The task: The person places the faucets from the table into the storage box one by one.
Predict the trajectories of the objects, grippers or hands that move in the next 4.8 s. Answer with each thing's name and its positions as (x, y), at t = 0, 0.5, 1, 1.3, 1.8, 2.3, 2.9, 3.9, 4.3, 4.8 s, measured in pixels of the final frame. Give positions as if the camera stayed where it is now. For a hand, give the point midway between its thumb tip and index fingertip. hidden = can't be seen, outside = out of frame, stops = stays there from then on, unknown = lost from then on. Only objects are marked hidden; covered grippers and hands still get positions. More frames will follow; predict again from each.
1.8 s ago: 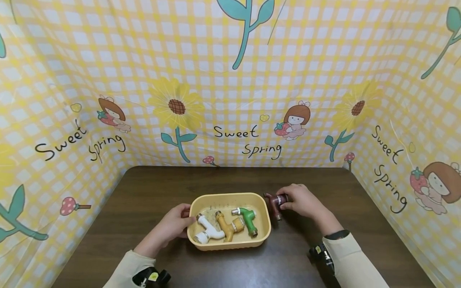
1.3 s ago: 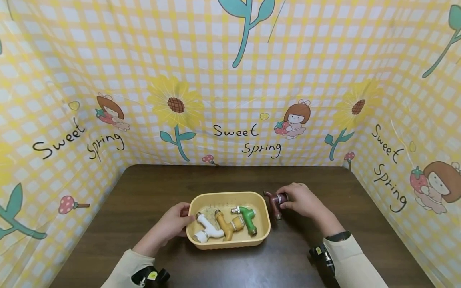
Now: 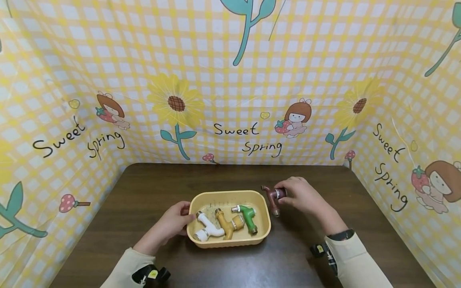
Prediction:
dark brown faucet: (272, 196) (270, 196) (266, 196) (263, 196) (259, 196) (255, 196) (252, 199) (249, 202) stops
right hand: (268, 194) (265, 194) (262, 194) (260, 194) (256, 195) (252, 196) (249, 198) (247, 201) stops

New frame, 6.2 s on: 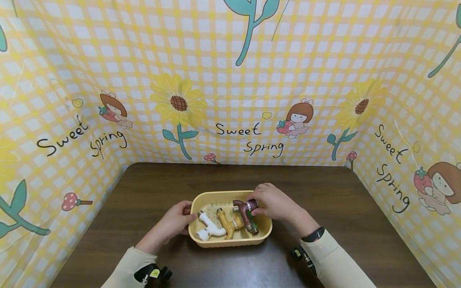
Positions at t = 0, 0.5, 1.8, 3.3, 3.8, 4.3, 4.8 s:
dark brown faucet: (243, 208) (241, 209) (229, 210) (222, 212) (220, 213) stops
right hand: (241, 207) (238, 208) (227, 208) (219, 210) (217, 211) stops

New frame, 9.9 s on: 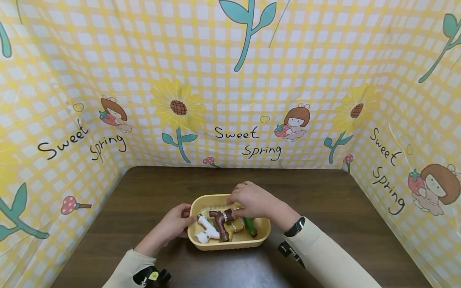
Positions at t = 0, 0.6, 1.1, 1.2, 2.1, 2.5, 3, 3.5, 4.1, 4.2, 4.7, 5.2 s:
left hand: (189, 212) (190, 212) (189, 212) (189, 211) (188, 210) (187, 209) (187, 208) (187, 207) (188, 207) (188, 206) (186, 205) (185, 203)
right hand: (222, 209) (228, 208) (232, 207) (233, 207) (245, 206) (249, 205) (256, 205) (261, 204) (266, 205) (267, 206) (271, 207) (275, 207)

